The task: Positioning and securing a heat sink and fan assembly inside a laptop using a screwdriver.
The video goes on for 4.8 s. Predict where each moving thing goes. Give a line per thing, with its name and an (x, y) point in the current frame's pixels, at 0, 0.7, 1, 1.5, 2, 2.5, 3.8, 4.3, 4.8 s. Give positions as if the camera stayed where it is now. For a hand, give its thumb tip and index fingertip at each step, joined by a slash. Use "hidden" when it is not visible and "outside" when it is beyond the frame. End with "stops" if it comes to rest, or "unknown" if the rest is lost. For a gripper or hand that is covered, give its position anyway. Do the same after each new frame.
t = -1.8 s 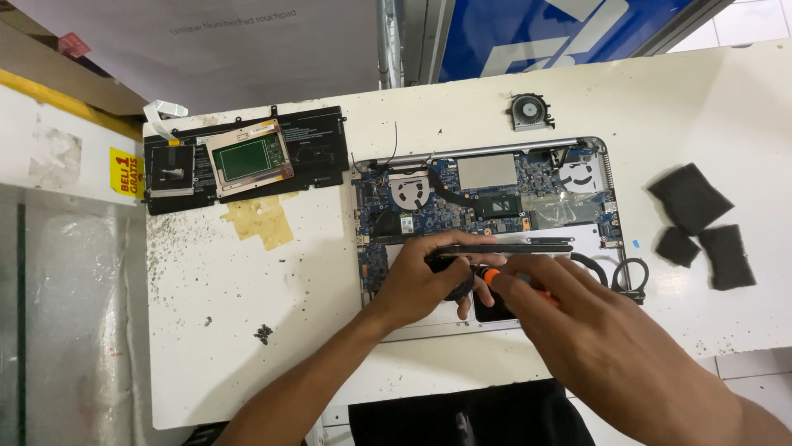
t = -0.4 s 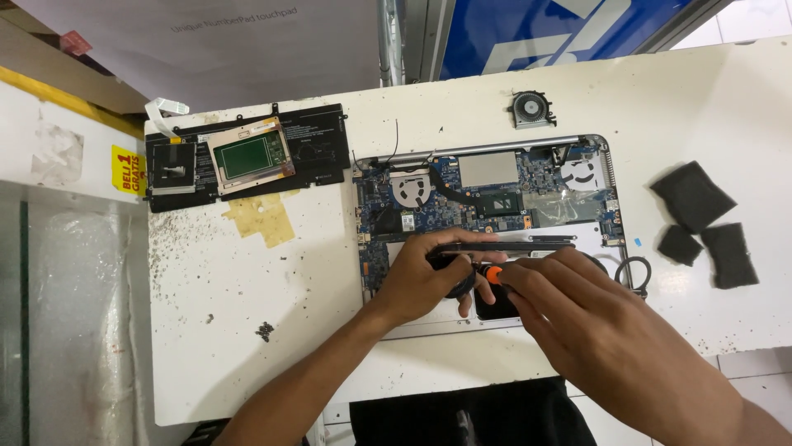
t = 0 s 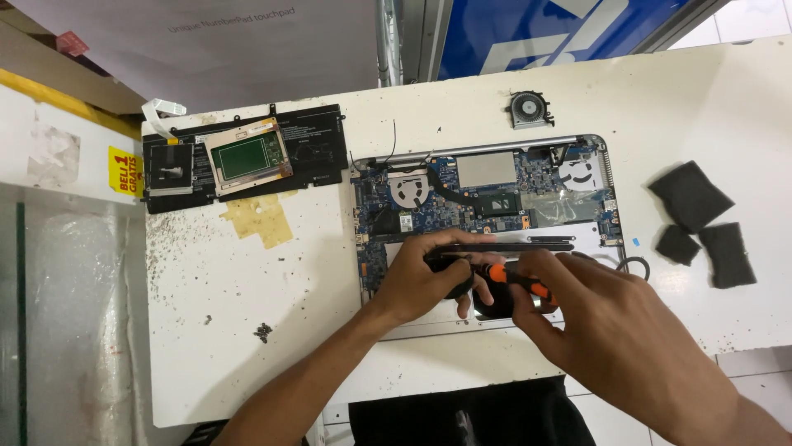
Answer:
orange and black screwdriver: (519, 281) (518, 283) (505, 279) (511, 283) (501, 279) (503, 279) (514, 289) (504, 285) (512, 288)
right hand: (519, 300)/(516, 271) (505, 322)/(510, 249) (506, 314)/(499, 272) (506, 309)/(503, 273) (519, 311)/(506, 283) (511, 313)/(500, 280) (507, 322)/(500, 254) (520, 327)/(497, 279) (518, 308)/(500, 266)

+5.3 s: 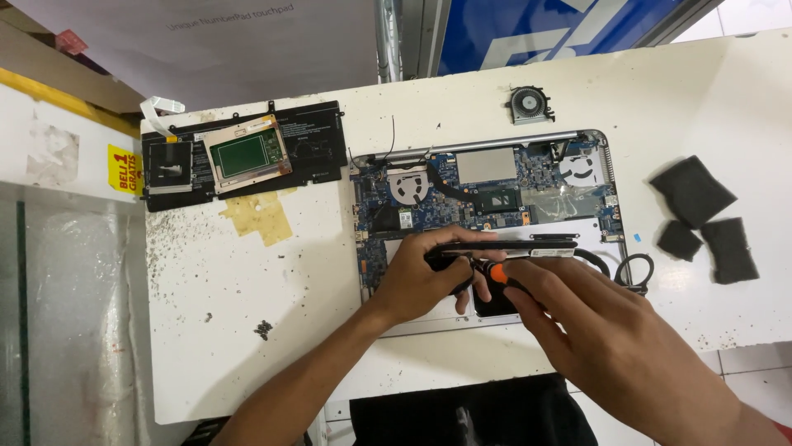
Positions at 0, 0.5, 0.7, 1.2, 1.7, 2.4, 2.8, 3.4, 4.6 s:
orange and black screwdriver: (507, 278) (590, 311) (598, 314) (559, 349) (556, 350) (512, 337) (507, 325) (505, 322) (492, 309)
black heat sink and fan assembly: (528, 245) (532, 258) (541, 267) (551, 279) (553, 285) (520, 195) (517, 189) (518, 188) (502, 186)
left hand: (475, 261)/(494, 247) (473, 269)/(465, 277) (473, 271)/(464, 284) (472, 266)/(482, 282) (468, 261)/(477, 286) (403, 251)/(415, 262) (400, 248)/(412, 257) (401, 249)/(412, 257) (401, 279)/(403, 279)
right hand: (517, 312)/(504, 268) (580, 315)/(611, 303) (609, 318)/(644, 315) (572, 363)/(607, 370) (562, 365)/(601, 373) (517, 350)/(542, 347) (506, 330)/(532, 332) (506, 329)/(528, 328) (508, 313)/(468, 323)

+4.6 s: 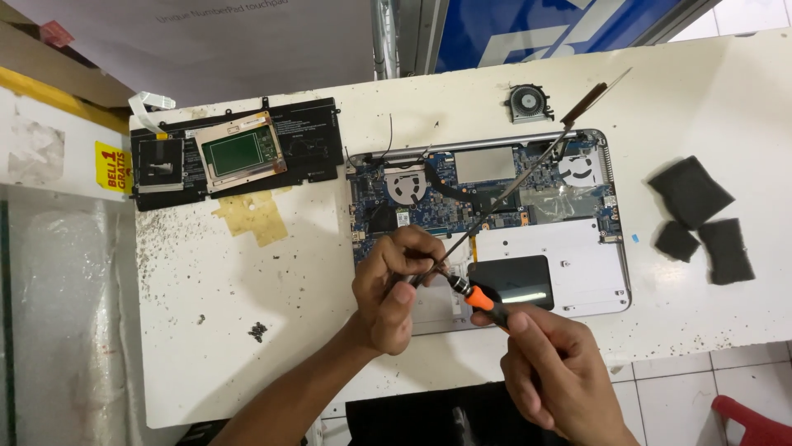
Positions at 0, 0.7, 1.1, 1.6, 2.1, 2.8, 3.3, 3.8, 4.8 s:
orange and black screwdriver: (497, 312) (506, 319) (514, 324) (508, 323) (504, 317) (505, 322) (508, 319) (503, 318) (507, 312)
black heat sink and fan assembly: (511, 188) (515, 206) (522, 209) (519, 207) (518, 206) (518, 208) (515, 204) (520, 208) (508, 204)
left hand: (407, 283)/(408, 282) (418, 286)/(423, 285) (420, 287)/(425, 286) (417, 280)/(422, 283) (415, 281)/(423, 279) (415, 282)/(422, 281) (445, 278)/(422, 277) (445, 275)/(415, 282) (447, 272)/(414, 288)
right hand: (514, 317)/(472, 327) (518, 322)/(502, 323) (493, 324)/(515, 308) (490, 323)/(514, 312) (510, 317)/(514, 295) (490, 330)/(552, 302) (498, 322)/(546, 299) (516, 317)/(535, 293) (497, 321)/(543, 303)

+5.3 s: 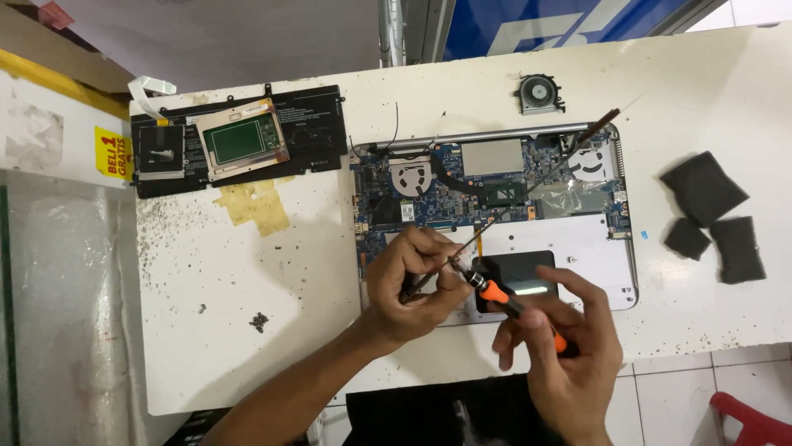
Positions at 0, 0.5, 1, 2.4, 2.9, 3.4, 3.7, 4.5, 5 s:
right hand: (527, 307)/(539, 278) (531, 300)/(552, 286) (507, 315)/(553, 295) (527, 305)/(546, 292) (524, 313)/(548, 303) (518, 315)/(545, 304) (520, 314)/(547, 303) (525, 299)/(541, 291) (530, 301)/(541, 295)

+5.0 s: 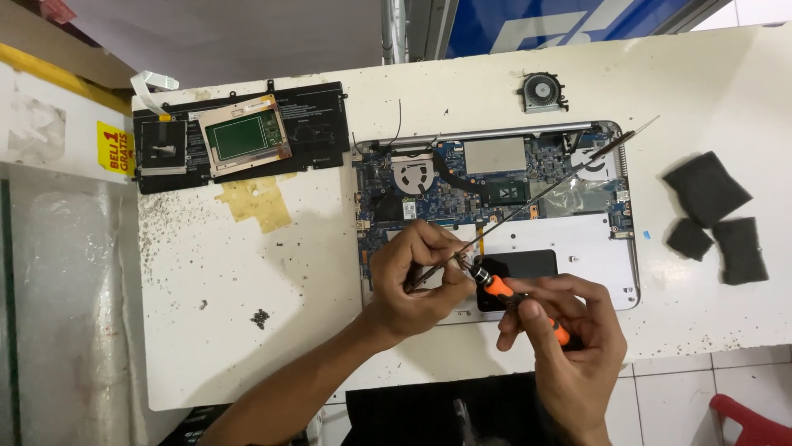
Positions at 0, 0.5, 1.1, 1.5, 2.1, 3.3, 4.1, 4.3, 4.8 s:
black heat sink and fan assembly: (527, 204) (525, 201) (522, 200) (510, 194) (521, 199) (521, 199) (524, 201) (525, 198) (525, 195)
right hand: (531, 300)/(543, 294) (529, 304)/(542, 299) (537, 292)/(534, 289) (531, 306)/(530, 288) (527, 299)/(528, 286) (510, 308)/(540, 289) (536, 300)/(543, 300) (532, 295)/(537, 293) (531, 293)/(533, 294)

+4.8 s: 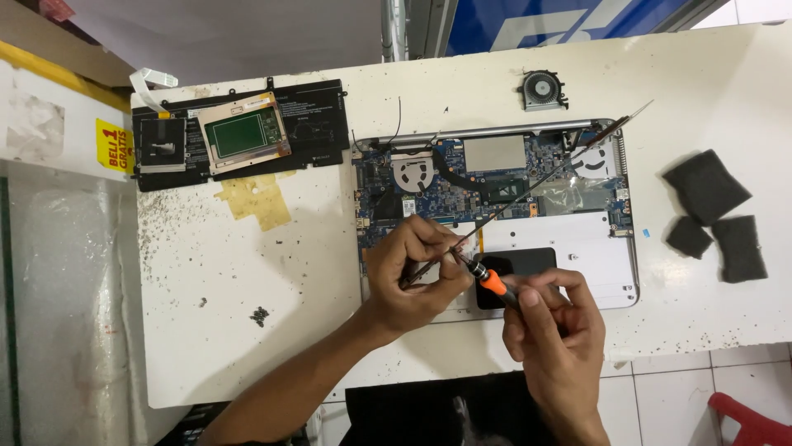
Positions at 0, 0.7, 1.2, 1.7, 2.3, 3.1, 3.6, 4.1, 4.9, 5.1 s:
right hand: (529, 292)/(531, 293) (527, 293)/(532, 295) (521, 297)/(508, 293) (498, 305)/(502, 298) (507, 301)/(496, 297) (519, 296)/(499, 287) (509, 303)/(517, 297) (507, 305)/(534, 286) (524, 297)/(534, 286) (518, 302)/(536, 272)

